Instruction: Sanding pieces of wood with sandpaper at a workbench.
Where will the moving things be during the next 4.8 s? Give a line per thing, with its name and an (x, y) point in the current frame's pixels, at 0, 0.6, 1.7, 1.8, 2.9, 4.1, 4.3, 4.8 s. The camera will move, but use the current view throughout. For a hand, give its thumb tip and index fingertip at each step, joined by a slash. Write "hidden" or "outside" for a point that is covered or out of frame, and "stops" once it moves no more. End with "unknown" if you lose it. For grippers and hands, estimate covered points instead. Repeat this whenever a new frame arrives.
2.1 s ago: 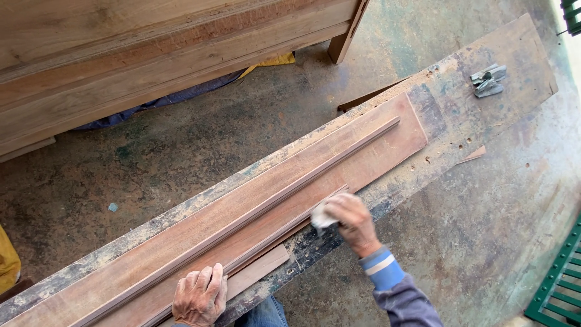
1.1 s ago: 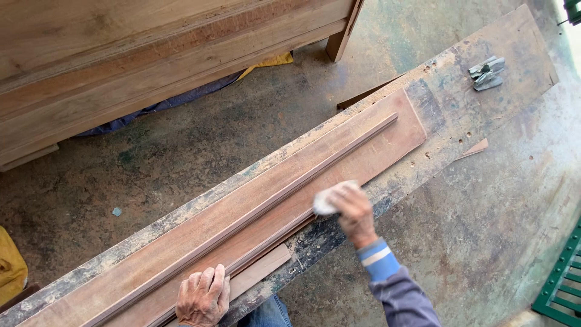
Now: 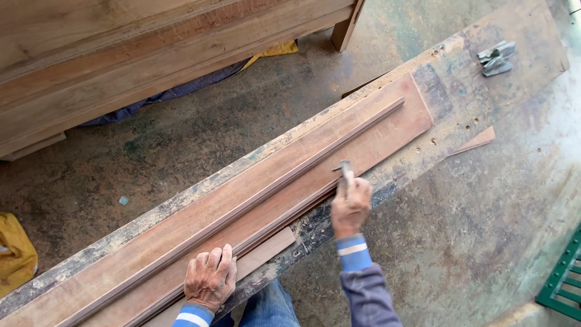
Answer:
folded piece of sandpaper: (346, 173) (267, 227) (292, 219) (263, 242) (232, 242) (277, 208) (235, 242) (254, 235)
light grooved wooden molding strip: (243, 247) (236, 250) (220, 265) (218, 268) (188, 275) (218, 260) (217, 258) (238, 248)
left hand: (233, 261)/(230, 246) (233, 260)/(229, 245) (236, 262)/(232, 247) (235, 262)/(231, 247) (164, 301)/(157, 285) (179, 291)/(172, 278) (177, 291)/(170, 280) (207, 277)/(199, 266)
right hand: (335, 184)/(342, 185) (281, 225)/(284, 218) (305, 221)/(292, 211) (277, 240)/(267, 231) (248, 246)/(246, 232) (277, 221)/(277, 208) (251, 246)/(246, 234) (268, 240)/(263, 224)

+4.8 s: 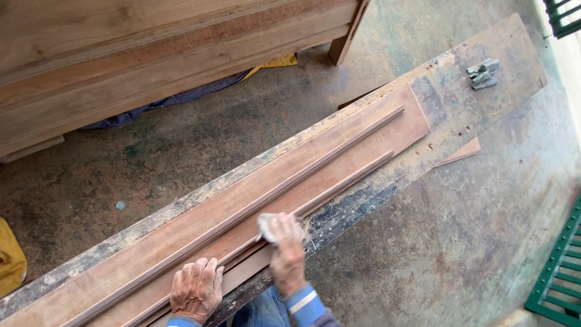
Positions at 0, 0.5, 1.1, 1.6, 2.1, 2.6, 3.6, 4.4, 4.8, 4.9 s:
folded piece of sandpaper: (270, 227) (303, 204) (350, 170) (343, 179) (317, 187) (332, 184) (329, 186) (316, 203) (321, 194) (357, 171)
light grooved wooden molding strip: (252, 242) (273, 228) (276, 226) (252, 243) (231, 258) (219, 265) (216, 269) (226, 264) (238, 253) (239, 252)
right hand: (283, 232)/(279, 216) (308, 210)/(314, 196) (347, 179)/(352, 168) (338, 190)/(338, 179) (311, 198)/(307, 188) (322, 196)/(327, 184) (322, 196)/(318, 186) (310, 210)/(303, 203) (328, 199)/(328, 187) (347, 182)/(351, 172)

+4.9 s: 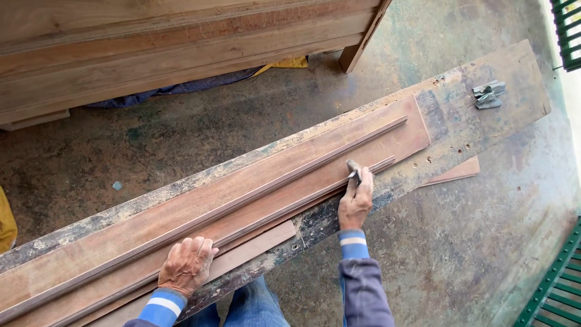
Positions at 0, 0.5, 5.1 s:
folded piece of sandpaper: (354, 171) (351, 171) (449, 181)
right hand: (343, 181)/(348, 172) (343, 182)/(345, 171) (436, 185)/(441, 173)

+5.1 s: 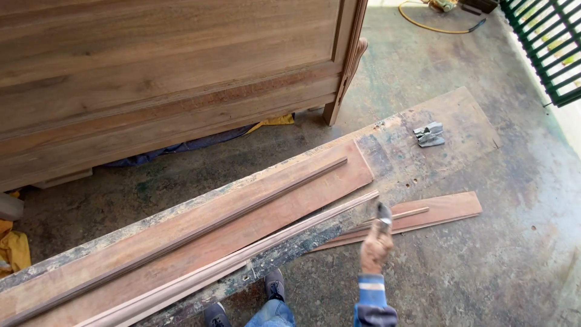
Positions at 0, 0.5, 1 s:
folded piece of sandpaper: (384, 215) (355, 206) (326, 210)
right hand: (372, 219)/(378, 208) (345, 212)/(345, 202) (319, 221)/(318, 207)

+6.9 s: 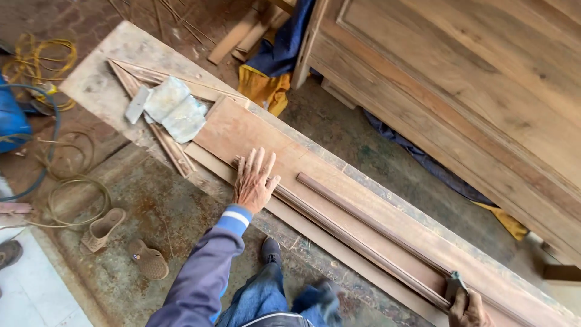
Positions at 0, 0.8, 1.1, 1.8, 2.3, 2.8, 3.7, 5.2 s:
folded piece of sandpaper: (456, 285) (347, 232) (323, 215) (353, 237) (370, 247) (375, 250) (370, 249) (417, 271)
light grooved wooden molding strip: (357, 239) (352, 236) (351, 234) (374, 247) (378, 251) (381, 249) (378, 250) (387, 267)
left hand: (277, 178)/(268, 154) (282, 170)/(280, 147) (282, 170)/(281, 149) (283, 171)/(281, 152) (282, 174)/(279, 157) (286, 177)/(279, 159) (282, 181)/(272, 164) (269, 211)/(274, 196)
right hand: (462, 294)/(464, 293) (339, 247)/(335, 226) (321, 227)/(312, 208) (351, 252)/(344, 229) (365, 259)/(363, 238) (368, 257)/(376, 244) (371, 262)/(377, 249) (415, 281)/(418, 270)

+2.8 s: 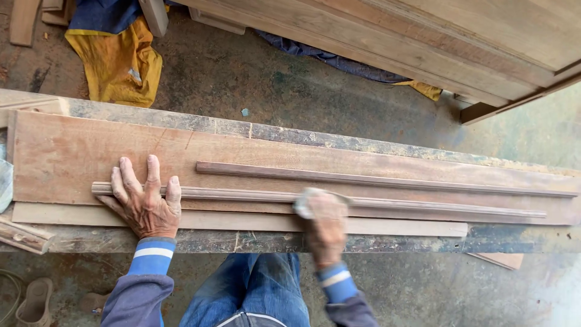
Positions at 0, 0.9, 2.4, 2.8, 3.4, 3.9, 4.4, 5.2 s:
folded piece of sandpaper: (318, 203) (313, 203) (364, 201) (322, 211) (383, 202) (406, 206) (425, 212) (448, 210)
light grooved wooden molding strip: (322, 200) (321, 199) (336, 210) (338, 214) (326, 208) (327, 210) (329, 209) (326, 203)
left hand: (176, 178)/(155, 159) (174, 186)/(151, 169) (180, 227)/(176, 208) (162, 235)/(161, 218) (150, 210)/(141, 195) (146, 214)/(139, 198) (140, 213)/(136, 196) (174, 214)/(174, 198)
right hand: (314, 213)/(316, 198) (319, 214)/(320, 200) (366, 212)/(365, 200) (325, 218)/(322, 208) (383, 213)/(384, 201) (399, 214)/(401, 204) (405, 219)/(407, 211) (438, 216)/(449, 207)

